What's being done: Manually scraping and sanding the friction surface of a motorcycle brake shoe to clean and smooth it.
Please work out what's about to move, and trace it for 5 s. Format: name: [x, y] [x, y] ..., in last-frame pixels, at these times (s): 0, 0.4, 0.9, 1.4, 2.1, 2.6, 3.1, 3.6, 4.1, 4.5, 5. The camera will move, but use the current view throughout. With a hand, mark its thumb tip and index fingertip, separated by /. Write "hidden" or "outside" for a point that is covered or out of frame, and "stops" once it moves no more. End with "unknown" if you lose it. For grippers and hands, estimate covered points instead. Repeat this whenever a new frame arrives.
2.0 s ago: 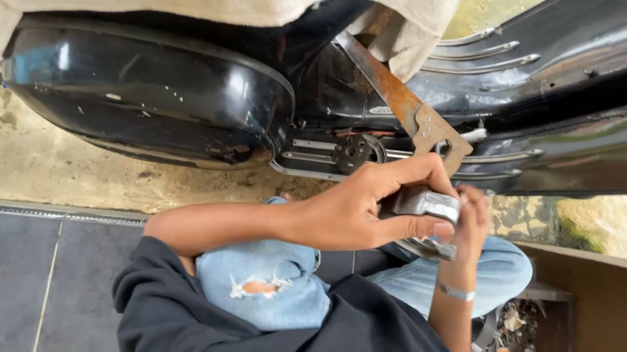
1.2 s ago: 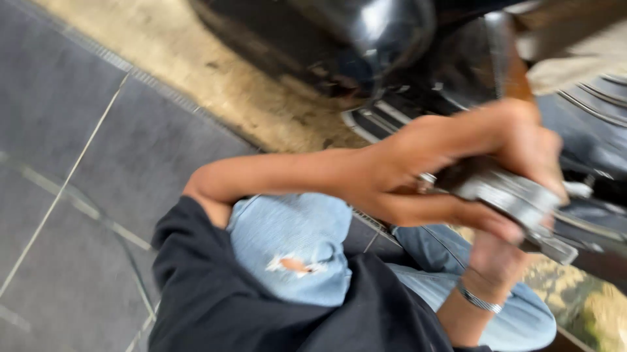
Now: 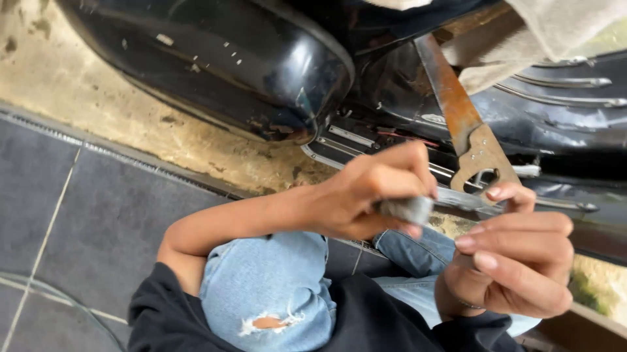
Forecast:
curved silver metal brake shoe: [416, 207] [415, 218] [405, 235] [408, 246] [403, 244] [397, 246] [394, 241] [398, 242] [397, 242] stops
small thin scraper blade: hidden [450, 252] [430, 244] [429, 258] [425, 251] [416, 253] [416, 248] stops
left hand: [420, 238]/[421, 198] [419, 246]/[421, 210] [415, 265]/[413, 226] [420, 275]/[417, 239] [417, 272]/[409, 237] [411, 273]/[403, 238] [409, 272]/[403, 231] [413, 266]/[401, 236] stops
right hand: [469, 260]/[477, 260] [463, 248]/[517, 247] [442, 246]/[444, 240] [443, 259]/[443, 253] [439, 252]/[438, 246] [425, 254]/[426, 249] [423, 248]/[430, 244] [432, 247]/[431, 241] [430, 247]/[433, 244] [429, 247]/[431, 243] [422, 245]/[428, 244]

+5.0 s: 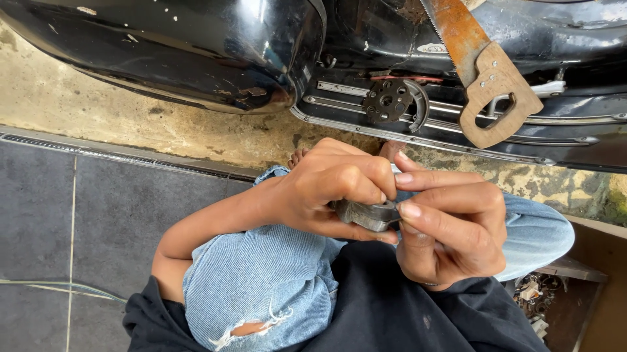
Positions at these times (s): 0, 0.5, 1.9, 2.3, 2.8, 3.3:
small thin scraper blade: [397, 218] [397, 216] [395, 205] [395, 207] [395, 206] [396, 212]
left hand: [394, 241]/[372, 203] [395, 237]/[372, 198] [392, 236]/[371, 198] [394, 237]/[368, 203] [393, 232]/[372, 197] [396, 228]/[376, 197]
right hand: [405, 213]/[412, 212] [408, 209]/[407, 208] [402, 205]/[403, 205] [403, 210]/[404, 205] [402, 206]/[403, 203] [401, 204]/[398, 202]

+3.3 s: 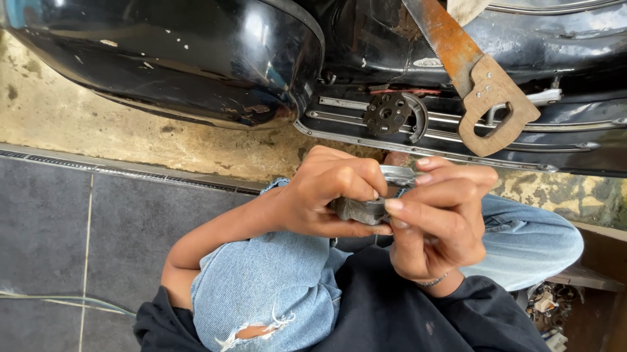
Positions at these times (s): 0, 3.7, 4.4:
curved silver metal brake shoe: [363, 208] [347, 185] [355, 212]
left hand: [389, 232]/[368, 202] [356, 217]/[333, 174] [377, 248]/[359, 199]
right hand: [393, 209]/[389, 206] outside [384, 202]/[400, 206]

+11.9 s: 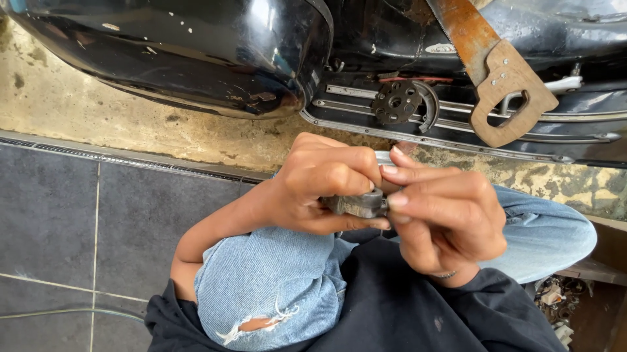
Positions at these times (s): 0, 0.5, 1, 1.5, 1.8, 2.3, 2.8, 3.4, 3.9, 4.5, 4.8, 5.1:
small thin scraper blade: [386, 208] [394, 208] [391, 211] [386, 215] [386, 216] [389, 206] [383, 225] [385, 219] [380, 222] [381, 210] stops
left hand: [390, 227]/[367, 197] [377, 246]/[368, 197] [381, 247]/[367, 197] [383, 243]/[362, 198] [383, 242]/[361, 199] [386, 239]/[362, 197] [379, 247]/[358, 199] [379, 252]/[359, 202] [378, 248]/[353, 199] [381, 241]/[355, 194] stops
right hand: [395, 203]/[403, 201] [411, 206]/[419, 202] [401, 204]/[411, 205] [395, 207]/[406, 207] [397, 207]/[407, 209] [402, 206]/[411, 203] [387, 219]/[401, 217] [388, 217]/[402, 216] [386, 220]/[398, 216] [388, 208]/[401, 206] stops

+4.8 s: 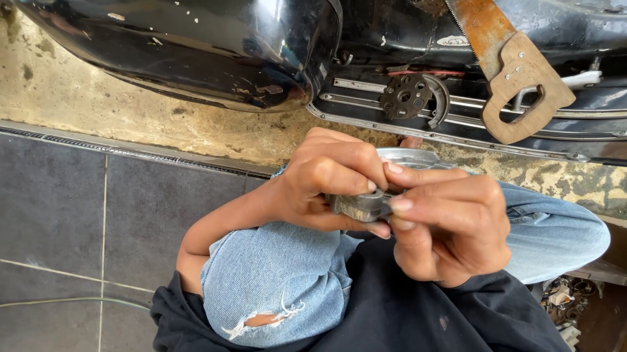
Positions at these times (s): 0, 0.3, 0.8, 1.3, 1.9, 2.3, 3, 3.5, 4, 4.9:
curved silver metal brake shoe: [361, 204] [363, 205] [365, 203] [363, 195] [360, 179] [362, 183] stops
small thin scraper blade: [388, 212] [391, 211] [391, 206] [389, 201] [389, 182] [389, 187] [389, 195] [385, 198] stops
left hand: [388, 238]/[365, 192] [390, 240]/[365, 194] [392, 238]/[368, 192] [395, 229]/[370, 187] [377, 207]/[367, 164] [380, 214]/[372, 174] [381, 221]/[373, 182] stops
right hand: [396, 207]/[407, 204] [399, 207]/[410, 205] [403, 201]/[412, 198] [403, 197]/[410, 195] [402, 181]/[410, 173] [401, 179]/[410, 178] [401, 186]/[409, 185] [396, 189]/[404, 188] [395, 186]/[404, 188] [391, 184]/[401, 185]

